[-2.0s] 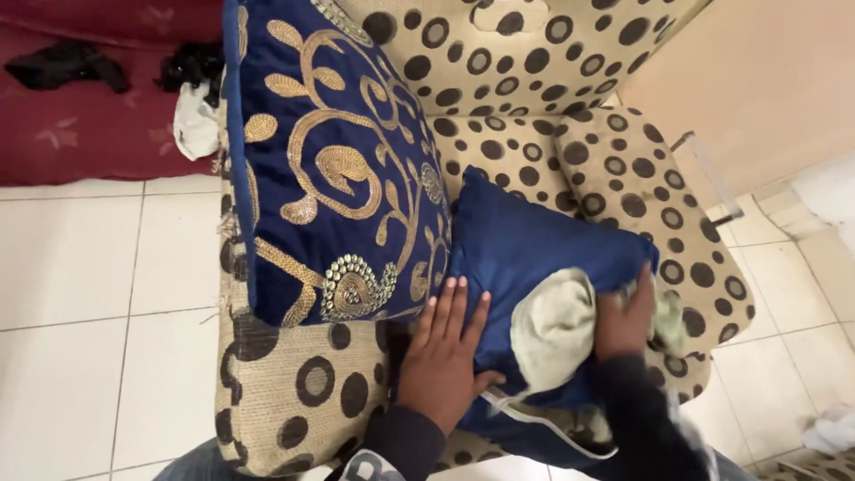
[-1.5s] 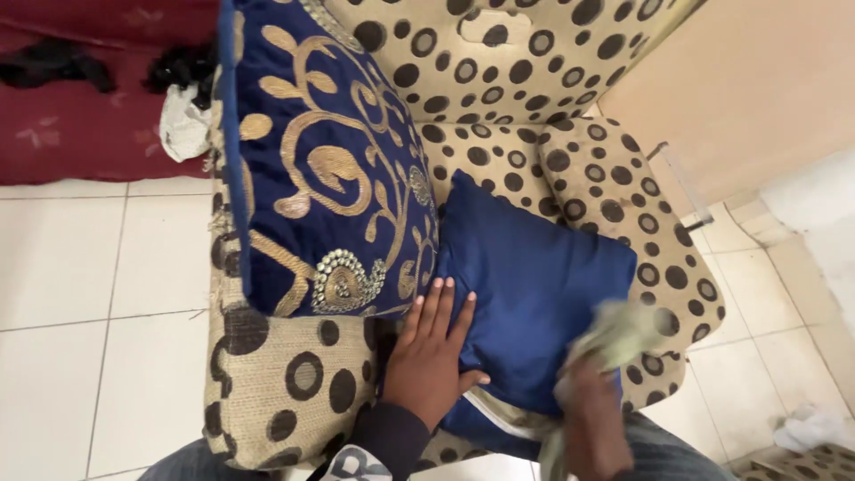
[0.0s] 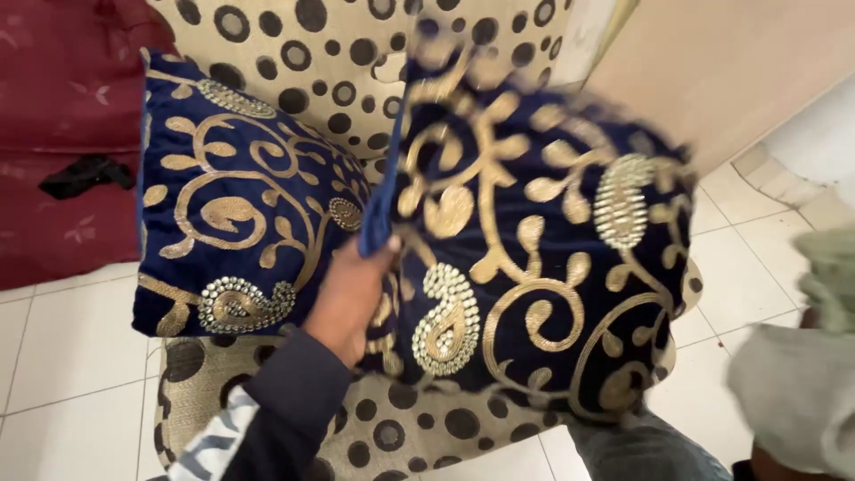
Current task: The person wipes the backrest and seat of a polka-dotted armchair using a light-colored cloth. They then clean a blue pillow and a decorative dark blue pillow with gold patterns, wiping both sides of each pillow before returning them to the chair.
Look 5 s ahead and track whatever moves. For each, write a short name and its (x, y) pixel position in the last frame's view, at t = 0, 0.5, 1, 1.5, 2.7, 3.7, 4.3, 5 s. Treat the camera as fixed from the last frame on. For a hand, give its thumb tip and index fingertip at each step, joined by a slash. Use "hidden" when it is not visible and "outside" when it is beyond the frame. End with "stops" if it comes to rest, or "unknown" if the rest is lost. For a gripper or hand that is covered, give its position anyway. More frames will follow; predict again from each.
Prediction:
light green cloth: (802, 367) (505, 273) (546, 312) (509, 302) (478, 321) (466, 297) (469, 366) (566, 341)
blue pillow with gold-patterned front and plain back: (528, 247) (503, 320) stops
left hand: (394, 244)/(401, 244) (462, 377)/(432, 331) (457, 380)/(419, 298) (568, 407)/(543, 317) (509, 436)/(503, 359) (511, 346)/(512, 296) (492, 422)/(485, 372) (574, 409)/(583, 353)
right hand: outside/(592, 431) (472, 282)/(499, 233) (529, 396)/(513, 334) (579, 317)/(595, 287) (569, 323)/(588, 295) (564, 321)/(580, 294) (564, 317)/(583, 288) (598, 327)/(615, 298)

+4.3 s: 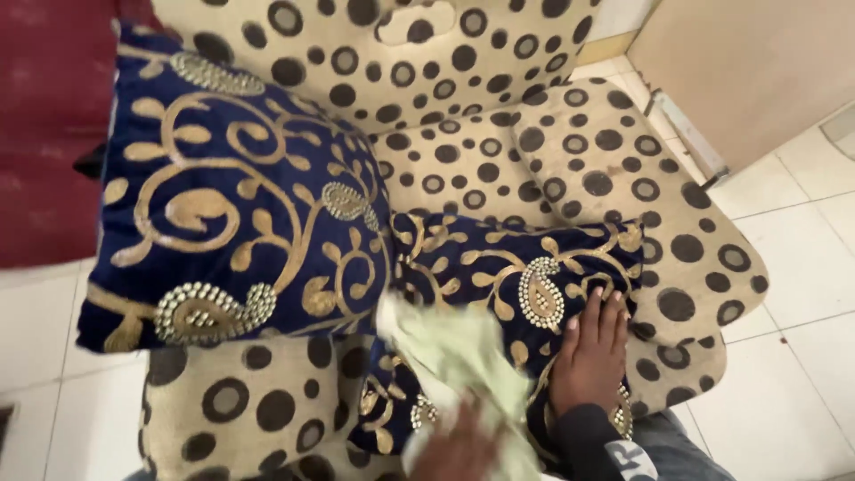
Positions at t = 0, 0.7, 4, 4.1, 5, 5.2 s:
light green cloth: (461, 374) (572, 351) (346, 476) (329, 454) (540, 292) (498, 356)
beige polka-dotted armrest cushion: (639, 200) (639, 200) hidden hidden (543, 346) (539, 336)
left hand: (485, 436)/(477, 383) (576, 432)/(592, 367) (319, 427)/(372, 412) (333, 414)/(377, 397) (577, 342)/(597, 285) (516, 444)/(546, 393)
right hand: (574, 322)/(598, 288) (618, 331)/(639, 299) unknown

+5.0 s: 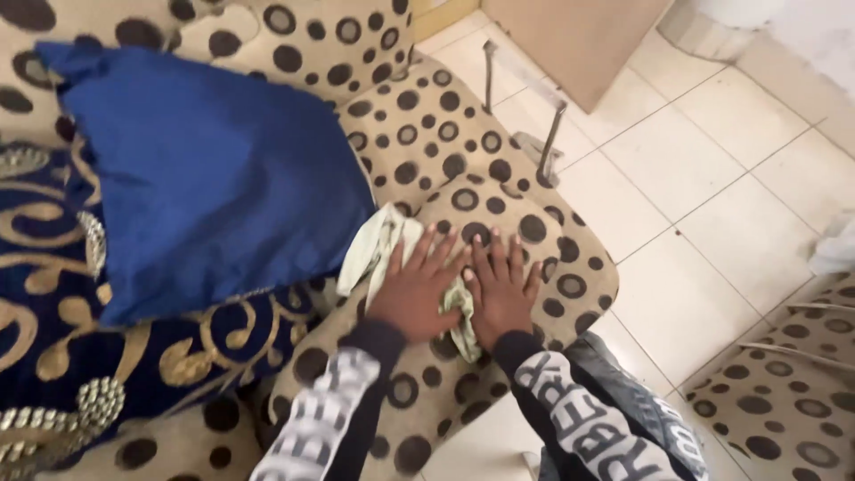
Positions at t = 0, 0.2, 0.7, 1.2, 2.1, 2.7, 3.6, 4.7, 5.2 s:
light green cloth: (407, 274) (385, 353) (372, 347) (374, 320) (292, 378) (325, 405) (492, 292) (341, 366) (454, 353)
beige polka-dotted armrest cushion: (427, 327) (422, 318) (412, 310) (384, 376) stops
left hand: (457, 314)/(462, 250) (422, 436)/(438, 376) (426, 421)/(430, 355) (423, 371)/(374, 333) (336, 448)/(324, 385) outside/(214, 452) outside/(216, 451) outside/(232, 441) outside/(232, 442)
right hand: (470, 270)/(480, 234) (467, 271)/(478, 232) (515, 216)/(549, 179) (450, 296)/(444, 261) (452, 275)/(448, 236) (300, 458)/(280, 411) (457, 316)/(479, 250) (318, 440)/(290, 388) (421, 361)/(434, 303)

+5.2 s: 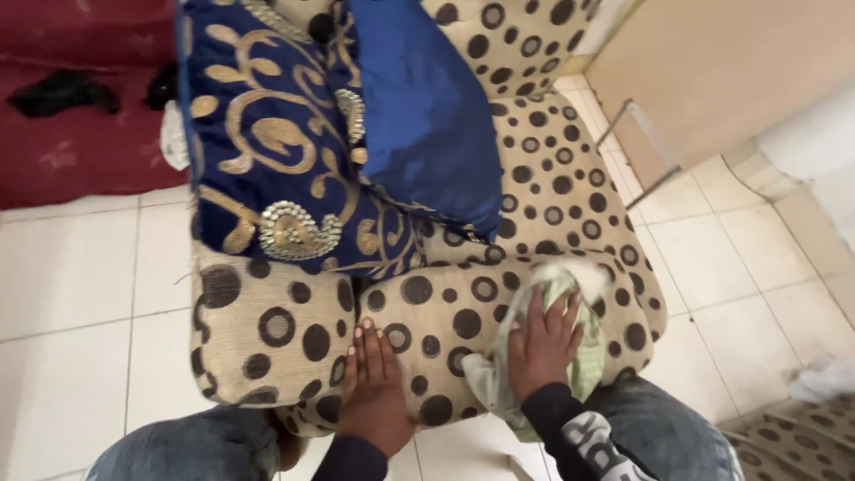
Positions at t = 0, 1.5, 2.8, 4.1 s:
light green cloth: (548, 334) (538, 304) (576, 299) (434, 284)
left hand: (421, 419)/(373, 333) (422, 410)/(375, 329) (399, 382)/(372, 329) (381, 403)/(368, 364)
right hand: (516, 333)/(545, 293) (497, 350)/(482, 307) (558, 304)/(571, 262) (398, 300)/(395, 248)

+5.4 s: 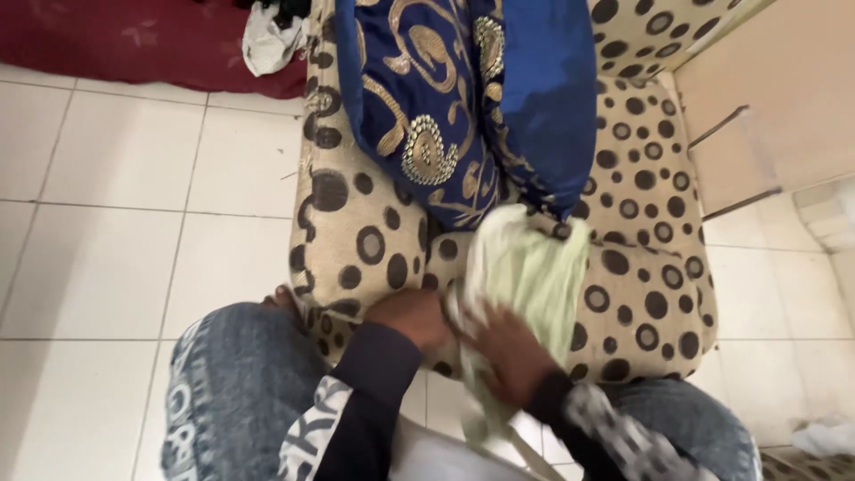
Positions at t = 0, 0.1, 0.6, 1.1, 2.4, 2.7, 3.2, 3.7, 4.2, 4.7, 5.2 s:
light green cloth: (521, 294) (532, 291) (509, 308) (516, 310) (470, 307) (579, 255) (528, 273) (538, 313) (467, 295) (550, 287) (628, 345)
left hand: (436, 319)/(431, 310) (436, 309)/(429, 291) (459, 297)/(457, 280) (556, 363)/(526, 294) (497, 338)/(487, 290) (600, 328)/(597, 285) (549, 312)/(545, 262) (509, 366)/(540, 331) (476, 314)/(463, 261) (580, 313)/(573, 269) (591, 382)/(614, 371)
right hand: (486, 358)/(467, 309) (508, 392)/(478, 346) (485, 417)/(456, 382) (644, 311)/(693, 286) (626, 315)/(695, 308) (620, 317)/(683, 303) (622, 294)/(655, 266) (639, 294)/(650, 264) (630, 288)/(646, 260) (649, 287)/(667, 281) (689, 294)/(655, 275)

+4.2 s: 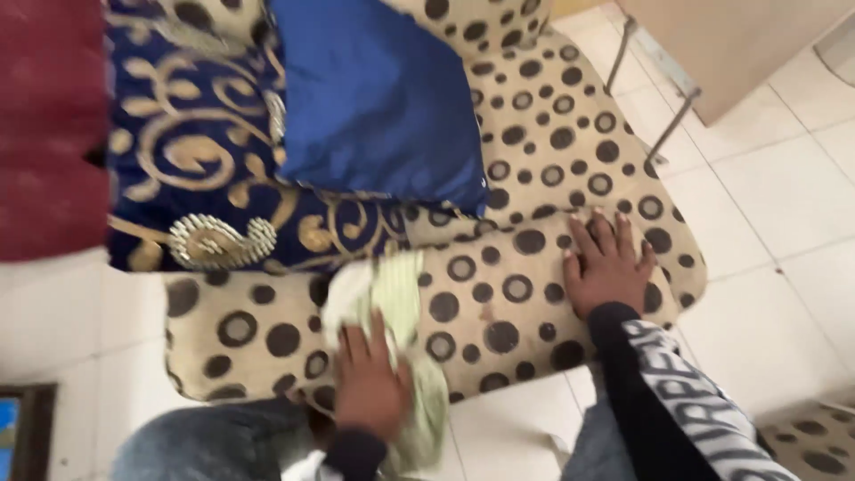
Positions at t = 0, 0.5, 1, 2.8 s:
light green cloth: (387, 341) (478, 291) (590, 318) (328, 346)
left hand: (405, 355)/(370, 308) (522, 305)/(499, 260) (557, 379)/(584, 354) (280, 338)/(302, 308)
right hand: (568, 254)/(573, 215) (605, 236)/(631, 218) (661, 221)/(626, 213) (829, 223)/outside

